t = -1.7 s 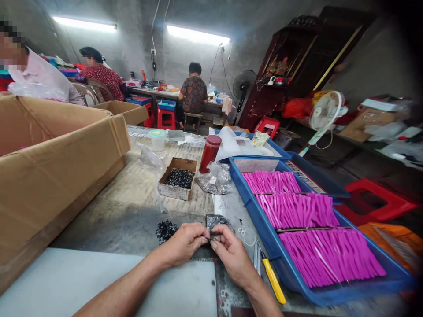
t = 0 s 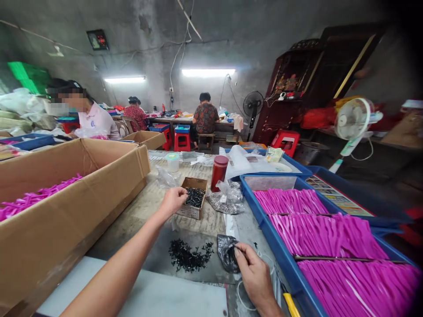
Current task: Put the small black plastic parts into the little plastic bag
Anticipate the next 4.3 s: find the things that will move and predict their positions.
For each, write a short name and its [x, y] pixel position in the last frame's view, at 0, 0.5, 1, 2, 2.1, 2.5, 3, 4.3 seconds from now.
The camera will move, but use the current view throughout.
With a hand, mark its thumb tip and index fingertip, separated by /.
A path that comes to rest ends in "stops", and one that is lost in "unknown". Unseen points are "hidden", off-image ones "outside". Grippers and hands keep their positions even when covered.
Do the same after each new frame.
left hand: [186, 196]/[188, 198] [201, 243]/[205, 245] [201, 243]/[203, 248] [206, 236]/[203, 243] [206, 237]/[203, 243] [208, 238]/[204, 242] [208, 237]/[204, 244] [216, 248]/[213, 254]
right hand: [237, 250]/[233, 249] [239, 248]/[234, 247] [239, 249]/[235, 248] [235, 250]/[230, 253] [235, 250]/[230, 253] [235, 250]/[230, 254] [236, 254]/[228, 247] [224, 259]/[218, 254]

